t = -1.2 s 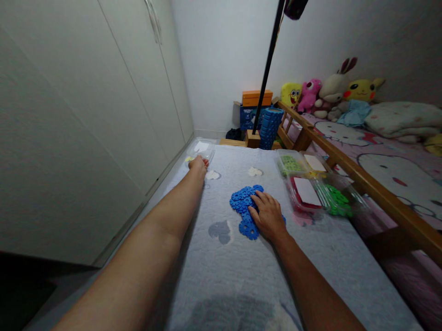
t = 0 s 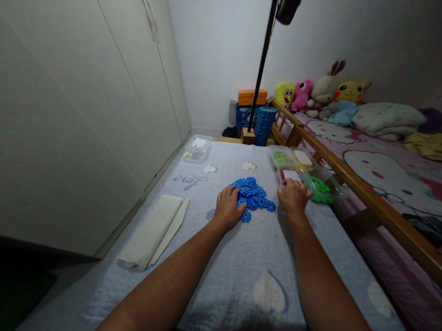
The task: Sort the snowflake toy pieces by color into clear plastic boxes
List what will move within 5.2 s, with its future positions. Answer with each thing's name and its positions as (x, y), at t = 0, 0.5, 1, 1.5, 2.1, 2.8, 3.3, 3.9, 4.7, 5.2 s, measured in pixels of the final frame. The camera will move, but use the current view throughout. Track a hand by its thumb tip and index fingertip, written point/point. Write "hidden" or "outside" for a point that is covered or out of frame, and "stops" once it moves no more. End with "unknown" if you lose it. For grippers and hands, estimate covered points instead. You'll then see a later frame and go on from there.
clear plastic box for red pieces: (291, 182) (275, 187) (274, 192) (264, 192) (246, 202) stops
clear lid with white label: (291, 177) (275, 181) (276, 188) (264, 186) (246, 195) (249, 195) (249, 195) (245, 195) stops
pile of blue snowflake pieces: (253, 196) (248, 195) (252, 194) (226, 191) stops
pile of red snowflake pieces: (286, 181) (267, 186) (270, 193) (257, 191) (243, 203) stops
left hand: (245, 204)/(242, 191) (244, 201)/(242, 190) (256, 209)/(256, 193) (254, 200)/(250, 186) (237, 200)/(234, 192) (239, 201)/(231, 186) (238, 202)/(234, 185) (235, 201)/(231, 186) (236, 201)/(232, 189) (236, 206)/(231, 186)
right hand: (282, 187)/(283, 185) (264, 189)/(262, 184) (283, 185)/(287, 179) (275, 184)/(277, 172) (259, 184)/(259, 177) (264, 182)/(262, 173) (264, 181)/(263, 172) (257, 185)/(259, 177) (257, 191)/(260, 184) (257, 193)/(260, 181)

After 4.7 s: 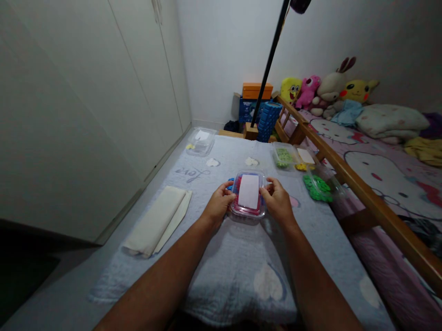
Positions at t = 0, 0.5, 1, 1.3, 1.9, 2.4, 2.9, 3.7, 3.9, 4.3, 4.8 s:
left hand: (239, 196)/(235, 184) (239, 201)/(235, 181) (238, 205)/(233, 177) (240, 205)/(232, 175) (240, 203)/(236, 179) (241, 201)/(236, 186) (240, 201)/(235, 187) (237, 196)/(232, 184) stops
right hand: (260, 187)/(263, 180) (260, 189)/(264, 178) (262, 188)/(264, 177) (263, 188)/(264, 178) (260, 189)/(263, 179) (260, 188)/(263, 181) (261, 188)/(265, 176) (256, 194)/(263, 195) (256, 197)/(264, 199) (257, 194)/(263, 193) (261, 191)/(263, 192)

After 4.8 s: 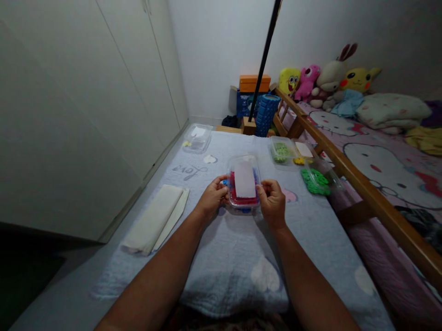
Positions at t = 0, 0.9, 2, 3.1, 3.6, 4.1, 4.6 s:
clear plastic box for red pieces: (243, 191) (245, 192) (237, 172) (229, 164) (243, 183) stops
clear lid with white label: (244, 180) (264, 169) (271, 172) (260, 170) (246, 178) stops
pile of red snowflake pieces: (242, 194) (244, 191) (242, 174) (246, 191) stops
left hand: (232, 190)/(230, 178) (235, 194)/(227, 189) (235, 169)/(238, 166) (220, 170)/(213, 165) (231, 185)/(225, 183) (235, 187)/(224, 183) (237, 189)/(228, 189)
right hand: (258, 186)/(260, 187) (276, 176)/(278, 184) (282, 176)/(282, 184) (271, 178)/(273, 183) (261, 182)/(262, 187) unknown

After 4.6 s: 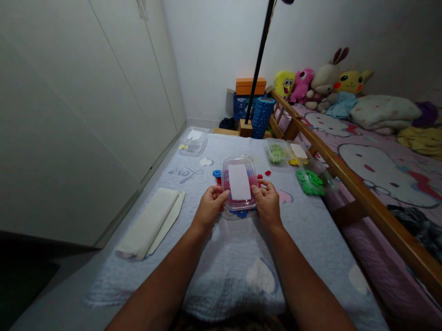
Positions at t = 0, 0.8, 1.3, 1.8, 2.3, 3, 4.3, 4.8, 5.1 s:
clear plastic box for red pieces: (239, 187) (241, 185) (241, 184) (240, 175) (199, 136) (193, 132) stops
clear lid with white label: (239, 182) (241, 180) (241, 180) (240, 171) (198, 132) (193, 129) stops
pile of blue snowflake pieces: (240, 212) (240, 212) (240, 212) (240, 212) (240, 212) (240, 212) (240, 212) (240, 212) (230, 175)
left hand: (231, 191)/(223, 192) (236, 198)/(224, 196) (235, 197)/(224, 197) (230, 188)/(219, 190) (189, 142)/(180, 144) (182, 134)/(177, 134) (194, 138)/(192, 139) (248, 201)/(241, 180) (247, 216)/(241, 185)
right hand: (252, 185)/(255, 183) (253, 185)/(256, 183) (253, 185)/(257, 183) (260, 183)/(259, 180) (270, 183)/(271, 179) (268, 186)/(268, 182) (263, 188)/(260, 186) (252, 192)/(252, 182) (250, 188)/(247, 178)

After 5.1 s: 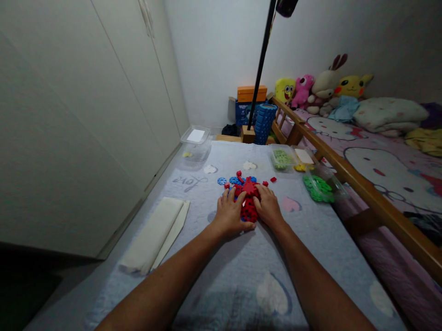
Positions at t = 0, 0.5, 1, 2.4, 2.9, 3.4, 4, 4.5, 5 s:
pile of blue snowflake pieces: (235, 183) (251, 209) (257, 202) (273, 223) stops
pile of red snowflake pieces: (249, 200) (250, 194) (254, 190) (249, 195) stops
clear plastic box for green pieces: (321, 188) (321, 188) (324, 190) (288, 200) (284, 201) (284, 204) stops
plain clear plastic lid: (324, 182) (324, 182) (328, 183) (288, 194) (284, 195) (287, 198) (288, 199) (291, 196) (301, 191)
pile of green snowflake pieces: (318, 188) (318, 188) (321, 192) (284, 200) (282, 203) stops
left hand: (254, 226)/(246, 193) (244, 207)/(243, 193) (249, 209)/(249, 196) (281, 211)/(272, 202) (278, 211)/(270, 198) (272, 212)/(267, 198) (274, 212)/(268, 199) (278, 222)/(272, 201) (276, 209)/(266, 205)
right hand: (255, 196)/(252, 185) (252, 181)/(251, 177) (304, 182)/(306, 176) (290, 179)/(291, 177) (289, 176)/(288, 171) (291, 190)/(294, 178) (300, 195)/(301, 182) (305, 194)/(305, 186) (315, 190)/(312, 193)

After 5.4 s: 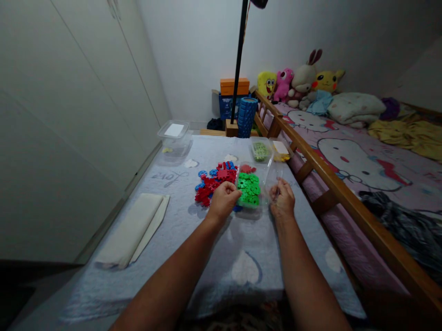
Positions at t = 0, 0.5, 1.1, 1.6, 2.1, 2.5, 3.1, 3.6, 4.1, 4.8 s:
clear plastic box for green pieces: (249, 188) (205, 174) (219, 166) (224, 161) (212, 146) (230, 170) (240, 192) (240, 192) (234, 187) (233, 185)
plain clear plastic lid: (270, 178) (254, 189) (254, 188) (254, 188) (254, 187) (256, 189) (244, 189) (241, 189) (235, 184) (234, 182)
pile of green snowflake pieces: (248, 188) (198, 174) (221, 169) (228, 181) (218, 181) stops
left hand: (242, 192)/(235, 193) (198, 183)/(194, 181) (211, 173)/(213, 169) (217, 169)/(220, 170) (201, 162)/(206, 164) (213, 182)/(209, 183) (229, 192)/(226, 199) (233, 199)/(225, 199) (224, 192)/(217, 196) (221, 192)/(217, 196)
right hand: (280, 178)/(278, 180) (264, 183)/(266, 182) (263, 183)/(266, 182) (264, 183)/(266, 182) (264, 183)/(266, 182) (264, 182)/(266, 180) (256, 186)/(258, 183) (252, 187)/(257, 182) (245, 191)/(249, 180) (245, 190)/(249, 181)

